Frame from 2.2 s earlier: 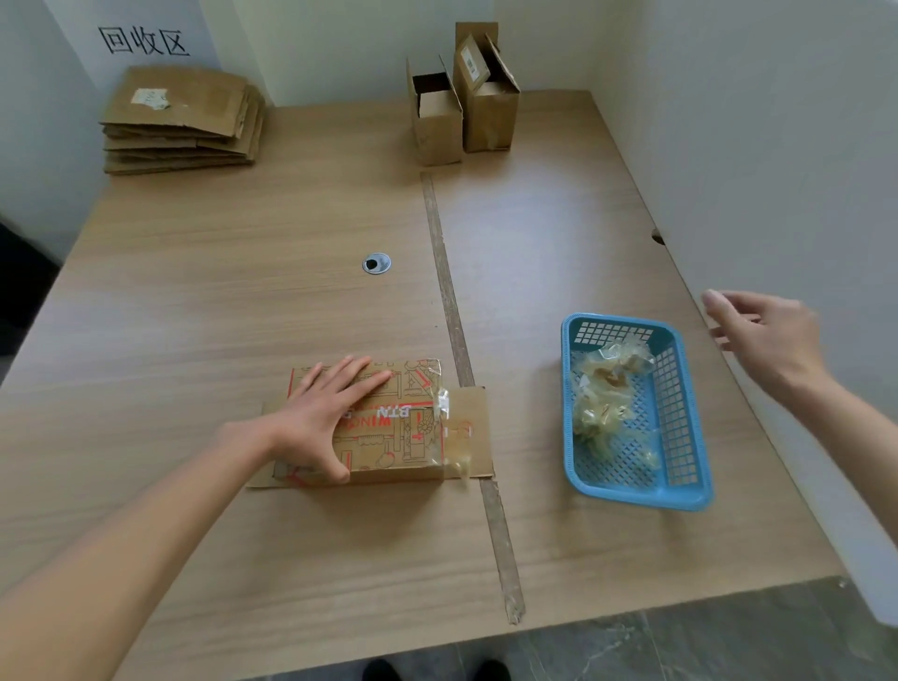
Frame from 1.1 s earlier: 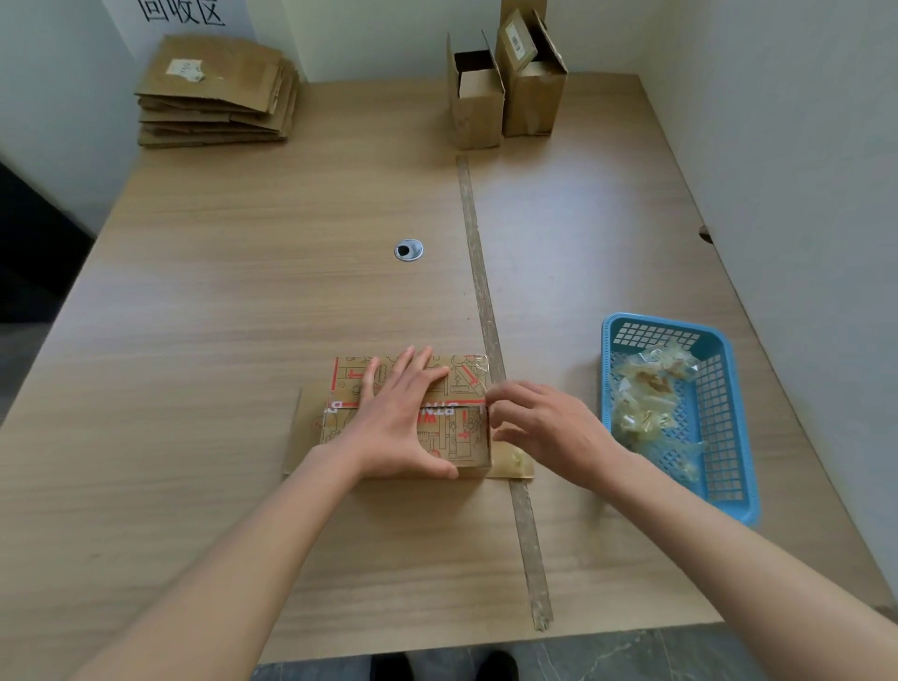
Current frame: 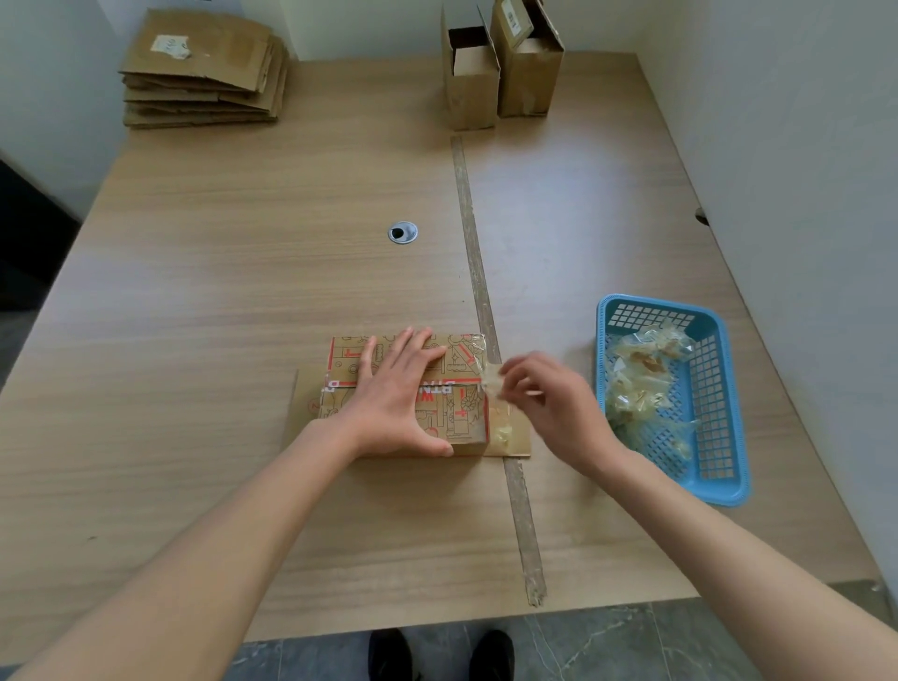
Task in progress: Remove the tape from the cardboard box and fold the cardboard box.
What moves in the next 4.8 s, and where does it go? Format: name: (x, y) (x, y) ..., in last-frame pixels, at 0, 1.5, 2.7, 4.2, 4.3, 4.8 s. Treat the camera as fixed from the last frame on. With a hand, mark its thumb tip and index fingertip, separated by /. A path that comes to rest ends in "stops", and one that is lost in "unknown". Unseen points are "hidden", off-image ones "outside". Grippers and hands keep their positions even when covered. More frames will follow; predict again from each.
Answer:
red-printed cardboard box: (408, 397) (412, 401) (427, 408) (418, 432) (419, 433) (410, 428)
short piece of clear tape: (492, 381) (496, 362) (650, 300) hidden hidden hidden
left hand: (455, 449)/(442, 346) (445, 457)/(454, 357) (500, 418)/(472, 347) (503, 421)/(450, 359) (503, 419)/(449, 356) (389, 388)/(344, 351)
right hand: (509, 396)/(511, 395) (507, 360)/(503, 357) (639, 297)/(649, 259) (671, 347)/(685, 346) (631, 351)/(643, 342) (464, 393)/(471, 355)

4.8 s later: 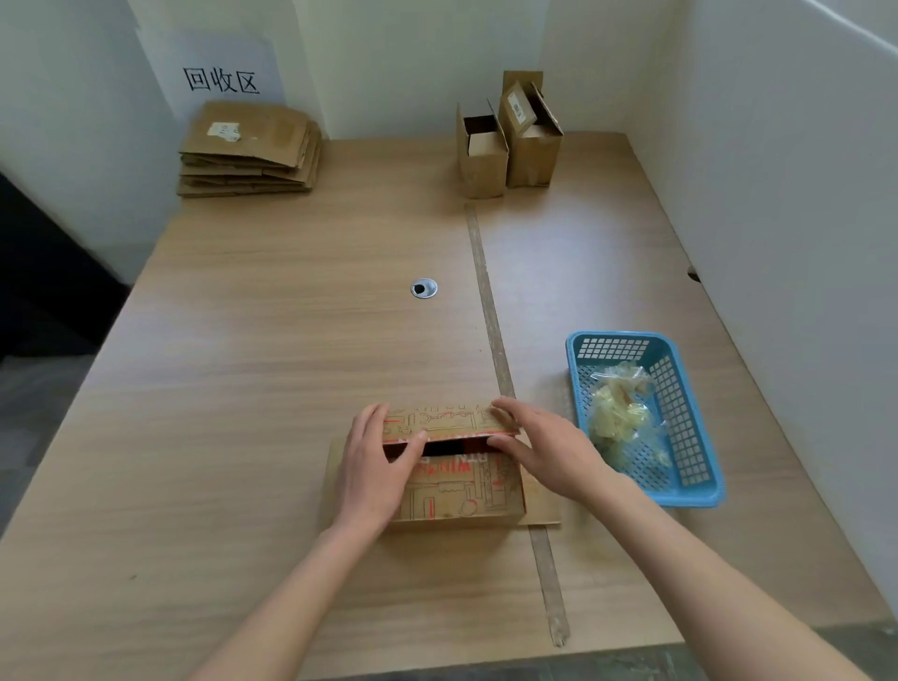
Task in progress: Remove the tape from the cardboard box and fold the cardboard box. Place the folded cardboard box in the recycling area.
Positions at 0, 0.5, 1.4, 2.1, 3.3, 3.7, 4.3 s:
red-printed cardboard box: (441, 468) (443, 457) (445, 414) (444, 442) (446, 452) (434, 472) (100, 395)
left hand: (423, 430)/(380, 396) (435, 455)/(359, 384) (339, 480)/(368, 429) (423, 435)/(387, 409) (413, 463)/(367, 418) (400, 478)/(344, 428) (27, 411)/outside
right hand: (490, 435)/(494, 401) (460, 421)/(501, 404) (512, 470)/(457, 440) (460, 453)/(467, 408) (485, 445)/(507, 405) (480, 461)/(501, 424) (177, 373)/(226, 287)

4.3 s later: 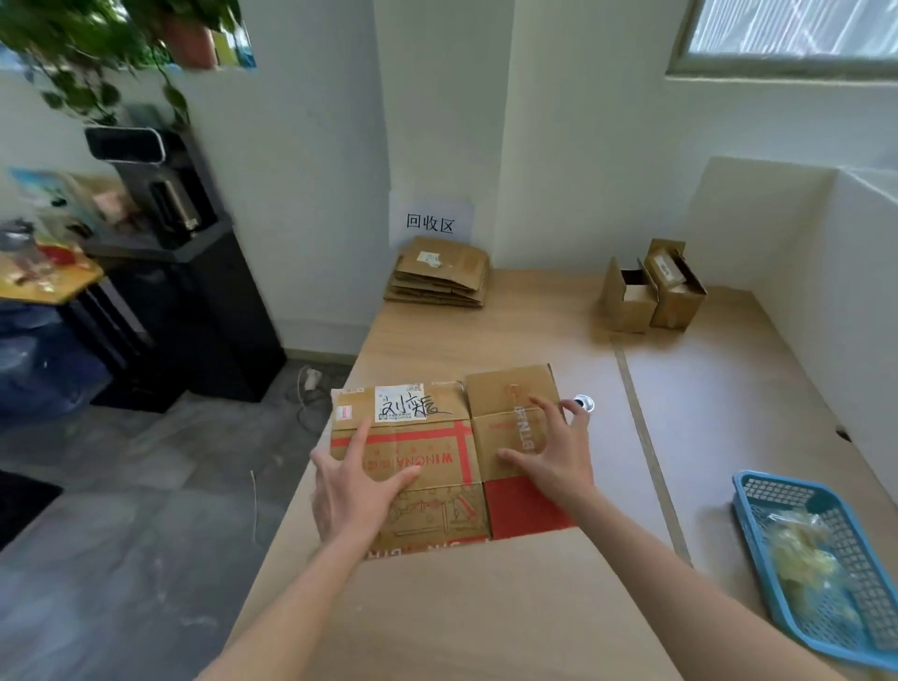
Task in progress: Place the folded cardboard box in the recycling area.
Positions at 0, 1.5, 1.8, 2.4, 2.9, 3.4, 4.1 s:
red-printed cardboard box: (452, 461) (284, 260) (343, 263) (447, 278) (444, 298) (443, 303) (442, 286)
left hand: (424, 464)/(364, 413) (226, 236)/(215, 207) (295, 233)/(292, 210) (418, 249)/(414, 234) (434, 266)/(432, 260) (435, 274)/(436, 265) (432, 258)/(434, 246)
right hand: (496, 454)/(527, 400) (273, 240)/(311, 213) (336, 242)/(370, 221) (457, 258)/(479, 246) (450, 263)/(463, 261) (452, 271)/(463, 262) (449, 251)/(463, 244)

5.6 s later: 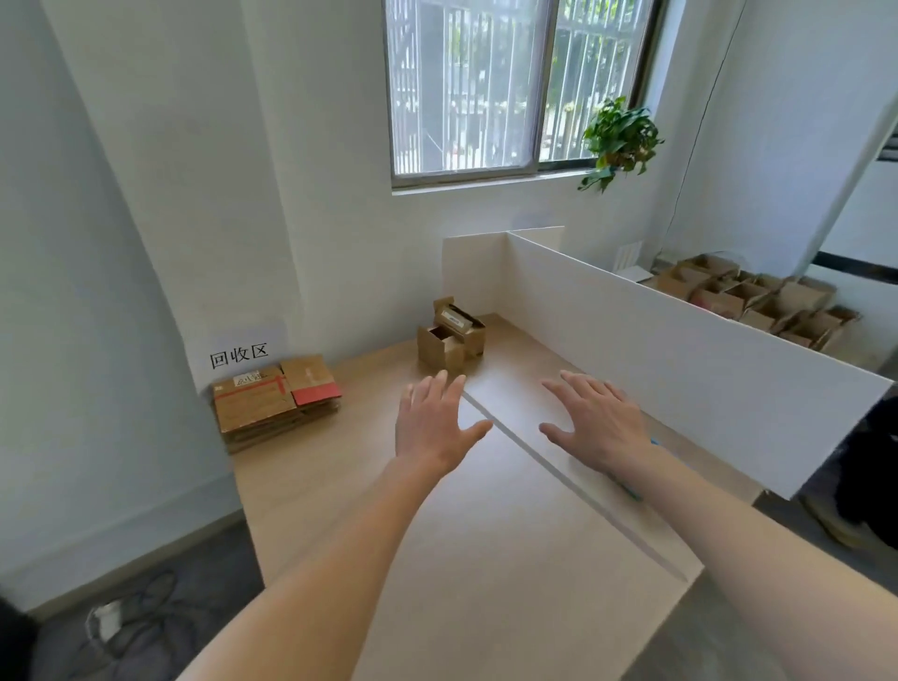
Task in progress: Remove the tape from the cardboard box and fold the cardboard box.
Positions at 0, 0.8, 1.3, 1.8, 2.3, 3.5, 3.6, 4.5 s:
small plain cardboard box: (441, 350) (441, 350) (441, 350) (441, 350) (435, 362) (496, 454) (501, 471) (498, 475)
left hand: (488, 415)/(458, 370) (510, 357)/(482, 336) (475, 360)/(449, 350) (463, 365)/(440, 367) (462, 367)/(436, 374) (498, 440)/(460, 459) (501, 455)/(460, 475) (513, 466)/(482, 450)
right hand: (541, 420)/(547, 376) (550, 358)/(547, 334) (503, 369)/(497, 355) (467, 368)/(464, 352) (475, 383)/(463, 371) (520, 424)/(520, 404) (523, 446)/(518, 423) (529, 459)/(525, 454)

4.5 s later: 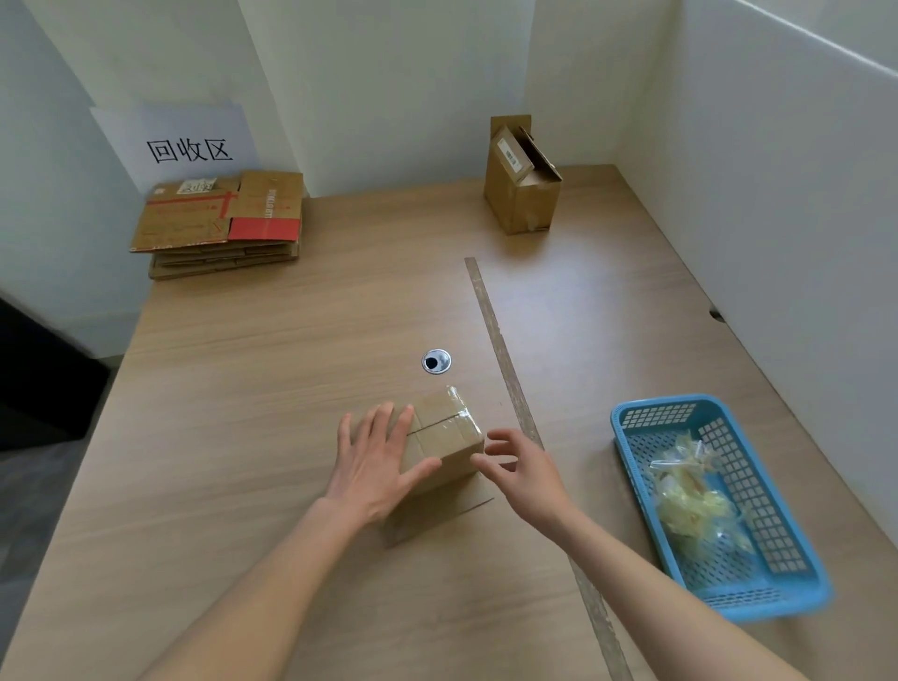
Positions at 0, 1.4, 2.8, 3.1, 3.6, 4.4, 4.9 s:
small plain cardboard box: (432, 447) (421, 468) (445, 448) stops
long strip of clear tape: (441, 421) (449, 447) (451, 435) (445, 437) (445, 437) (448, 440) (452, 440)
left hand: (434, 457)/(407, 402) (462, 476)/(422, 423) (439, 470)/(418, 435) (468, 511)/(424, 437) (458, 513)/(426, 435) (416, 508)/(428, 441) (423, 507)/(429, 441)
right hand: (474, 454)/(482, 437) (485, 473)/(491, 476) (482, 456)/(488, 461) (451, 479)/(453, 487) (448, 500)/(460, 490) (466, 505)/(479, 502) (462, 497)/(468, 494)

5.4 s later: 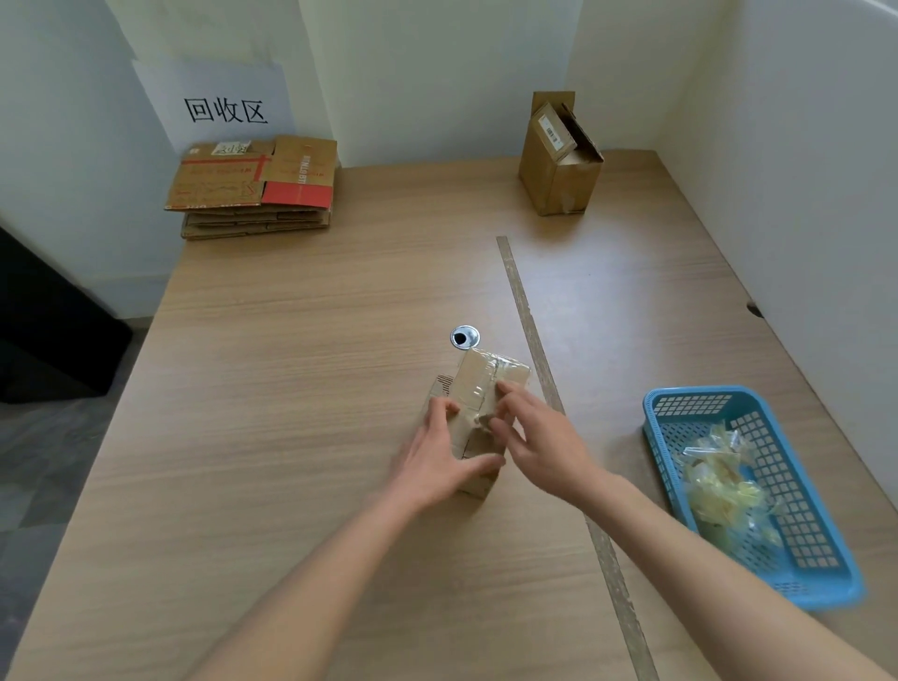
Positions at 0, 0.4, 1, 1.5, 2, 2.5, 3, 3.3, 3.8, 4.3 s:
small plain cardboard box: (478, 418) (485, 442) (488, 447) (481, 442) (477, 441) (476, 443) (476, 441) (475, 440) (478, 440) (466, 434)
long strip of clear tape: (490, 397) (559, 382) (518, 433) (609, 417) (534, 417) (531, 430) (532, 433) (539, 456) (550, 447) (540, 443)
left hand: (507, 466)/(461, 406) (443, 492)/(461, 400) (515, 476)/(495, 400) (492, 474)/(478, 397) (490, 476)/(479, 396) (492, 477)/(481, 397) (492, 473)/(478, 395) (492, 473)/(478, 394) (491, 473)/(486, 391) (522, 446)/(491, 388)
right hand: (496, 420)/(501, 424) (596, 359)/(589, 350) (511, 440)/(512, 432) (646, 425)/(649, 416) (531, 491)/(507, 453) (532, 495)/(533, 465) (548, 469)/(540, 466) (528, 484)/(535, 454) (544, 424)/(549, 425) (530, 449)/(529, 419)

